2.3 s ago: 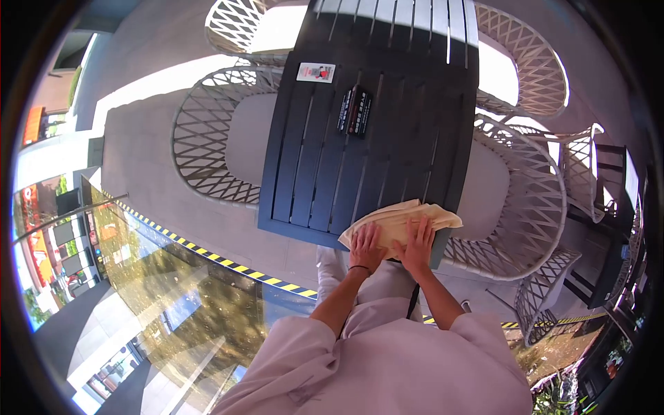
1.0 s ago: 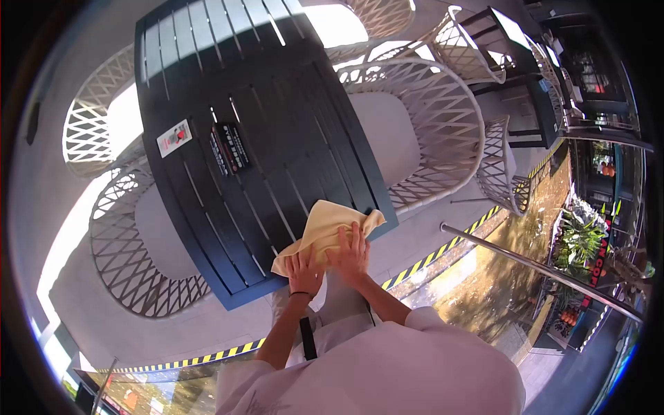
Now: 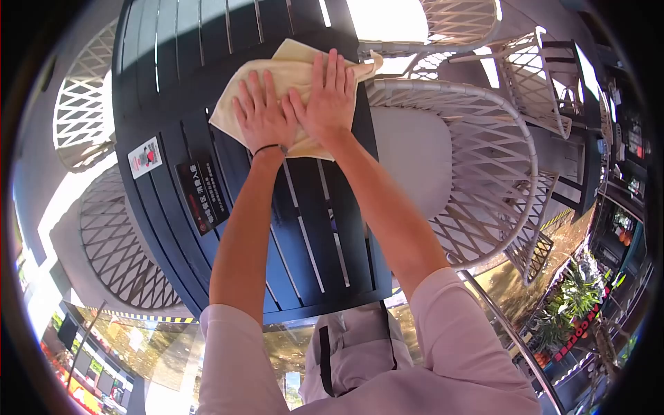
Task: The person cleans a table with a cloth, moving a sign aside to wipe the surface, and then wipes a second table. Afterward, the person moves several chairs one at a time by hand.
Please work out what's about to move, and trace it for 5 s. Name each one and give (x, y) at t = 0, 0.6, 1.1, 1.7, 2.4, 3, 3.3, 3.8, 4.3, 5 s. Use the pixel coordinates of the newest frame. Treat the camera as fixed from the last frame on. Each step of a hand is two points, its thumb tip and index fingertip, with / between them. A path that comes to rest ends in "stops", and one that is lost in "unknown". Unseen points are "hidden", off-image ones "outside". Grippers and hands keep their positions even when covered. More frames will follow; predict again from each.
beige cloth: (290, 99) (288, 138) (293, 251) (288, 254) (252, 268) (375, 328) (379, 380) (392, 363) (293, 385) (176, 195)
black table sign: (202, 194) (202, 194) (202, 194) (202, 194) (243, 267) (331, 291) (376, 329) (353, 335) (274, 299) (213, 302)
left hand: (285, 98)/(267, 72) (288, 148)/(274, 125) (297, 271)/(282, 255) (217, 236)/(180, 226) (250, 286)/(244, 270) (325, 320)/(310, 310) (365, 366)/(376, 351) (361, 349)/(368, 331) (254, 334)/(252, 319) (178, 305)/(174, 285)
right hand: (293, 90)/(325, 55) (291, 141)/(286, 119) (297, 271)/(292, 250) (290, 288)/(281, 267) (235, 283)/(243, 259) (401, 322)/(387, 316) (382, 383)/(382, 373) (378, 375)/(387, 359) (301, 388)/(303, 375) (177, 223)/(168, 199)

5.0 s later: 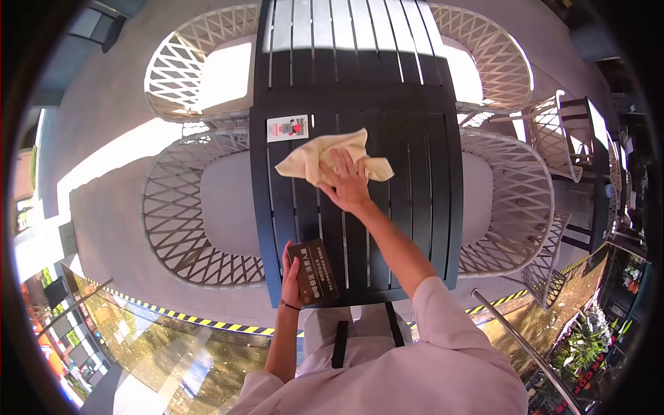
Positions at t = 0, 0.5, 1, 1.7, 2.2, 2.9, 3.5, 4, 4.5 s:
beige cloth: (332, 161) (286, 166) (432, 246) (431, 257) (485, 307) (510, 302) (492, 284) (503, 272) (511, 253)
black table sign: (313, 272) (284, 252) (340, 155) (364, 155) (357, 160) stops
white woven chair: (490, 199) (490, 199) (490, 199) (490, 199) (490, 199) (490, 199) (489, 209) (509, 190) (504, 184)
left hand: (296, 258)/(291, 242) (265, 236)/(263, 220) (357, 145)/(346, 118) (401, 177)/(397, 155) (489, 299)/(482, 293) (515, 291)/(504, 290) (495, 276)/(480, 278) (502, 269)/(490, 273) (505, 252)/(498, 253)
right hand: (322, 184)/(323, 162) (292, 193)/(278, 180) (414, 266)/(422, 255) (420, 275)/(422, 265) (492, 311)/(491, 296) (519, 305)/(521, 294) (502, 281)/(500, 275) (511, 272)/(509, 261) (519, 252)/(519, 249)

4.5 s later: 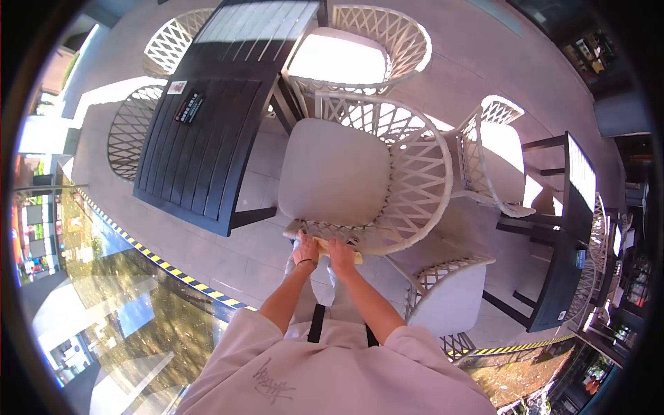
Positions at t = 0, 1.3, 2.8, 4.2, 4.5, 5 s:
beige cloth: (326, 247) (269, 142) outside (249, 79) (251, 81) (254, 65)
white woven chair: (360, 174) (415, 137) stops
white woven chair: (353, 52) (353, 52) (353, 52) (348, 45) (368, 44) (395, 41)
left hand: (318, 242)/(313, 242) (240, 147)/(234, 152) outside (251, 87)/(232, 87) (251, 92)/(232, 88) (261, 68)/(243, 67)
right hand: (334, 248)/(334, 244) (296, 125)/(297, 127) outside (305, 82)/(304, 77) (355, 80)/(355, 78) (395, 84)/(400, 78)

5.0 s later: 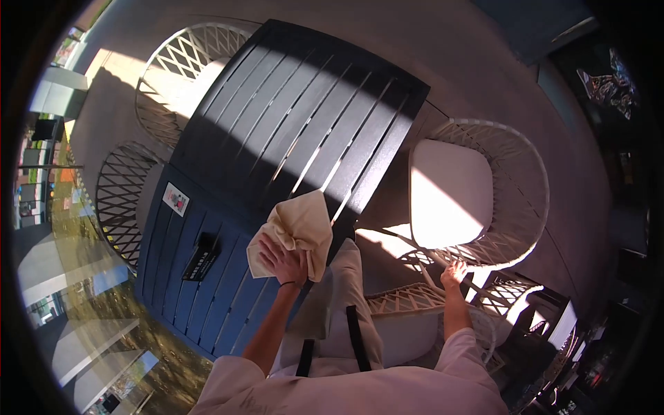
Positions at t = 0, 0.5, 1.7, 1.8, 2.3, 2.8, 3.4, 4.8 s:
beige cloth: (293, 237) (330, 166) (360, 88) (358, 87) (366, 85) (331, 63) (312, 54) (286, 24)
white woven chair: (472, 195) (492, 193) stops
left hand: (303, 248)/(275, 234) (323, 186)/(305, 181) (367, 105)/(347, 98) (366, 103)/(343, 89) (372, 100)/(345, 95) (346, 74)/(321, 83) (324, 48)/(308, 64) (292, 18)/(292, 25)
right hand: (447, 270)/(456, 260) (342, 169)/(342, 142) (368, 88)/(376, 61) (370, 90)/(378, 63) (379, 84)/(374, 63) (331, 55)/(312, 39) (311, 43)/(290, 31) (283, 18)/(280, 25)

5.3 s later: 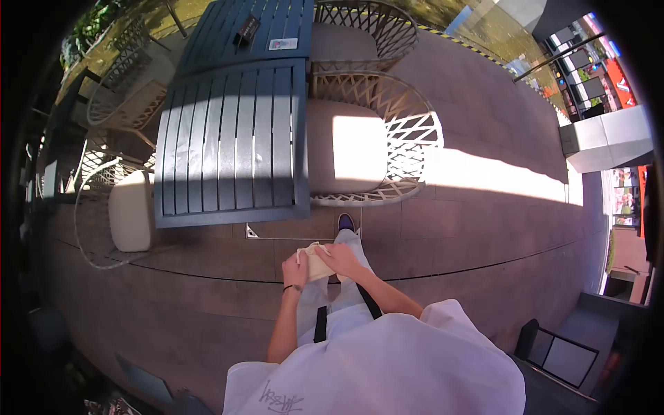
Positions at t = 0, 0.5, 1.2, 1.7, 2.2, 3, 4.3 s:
beige cloth: (316, 260) (371, 191) (424, 200) (414, 214) (345, 259) (237, 206) (176, 256)
white woven chair: (365, 142) (365, 142) (385, 143) stops
left hand: (303, 251)/(304, 254) (373, 211)/(358, 202) (416, 208)/(412, 200) (407, 218)/(400, 213) (347, 271)/(330, 274) (240, 234)/(232, 217) (159, 248)/(162, 249)
right hand: (317, 250)/(328, 254) (379, 202)/(381, 194) (432, 203)/(435, 195) (421, 209)/(425, 207) (354, 238)/(355, 230) (247, 232)/(238, 205) (182, 251)/(188, 246)

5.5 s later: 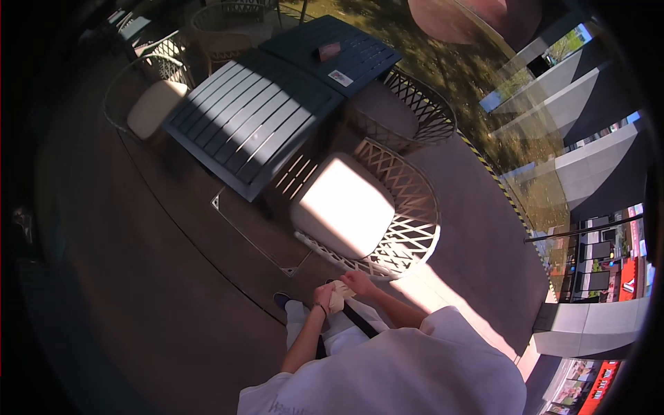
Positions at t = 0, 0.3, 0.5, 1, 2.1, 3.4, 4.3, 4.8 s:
beige cloth: (338, 296) (373, 291) (381, 287) (375, 278) (285, 311) (57, 171) (89, 80) (121, 58)
white woven chair: (148, 99) (148, 99) (148, 99) (148, 99) (148, 99) (148, 99) (148, 99) (152, 125)
left hand: (334, 286)/(337, 288) (372, 270)/(367, 281) (379, 270)/(375, 281) (372, 269)/(369, 276) (267, 302)/(289, 303) (45, 191)/(48, 195) (85, 81)/(89, 82) (117, 60)/(120, 60)
right hand: (341, 278)/(345, 279) (407, 230)/(411, 231) (432, 213)/(434, 217) (425, 192)/(425, 193) (292, 312)/(286, 298) (70, 141)/(71, 142) (94, 76)/(94, 77) (100, 121)/(100, 129)

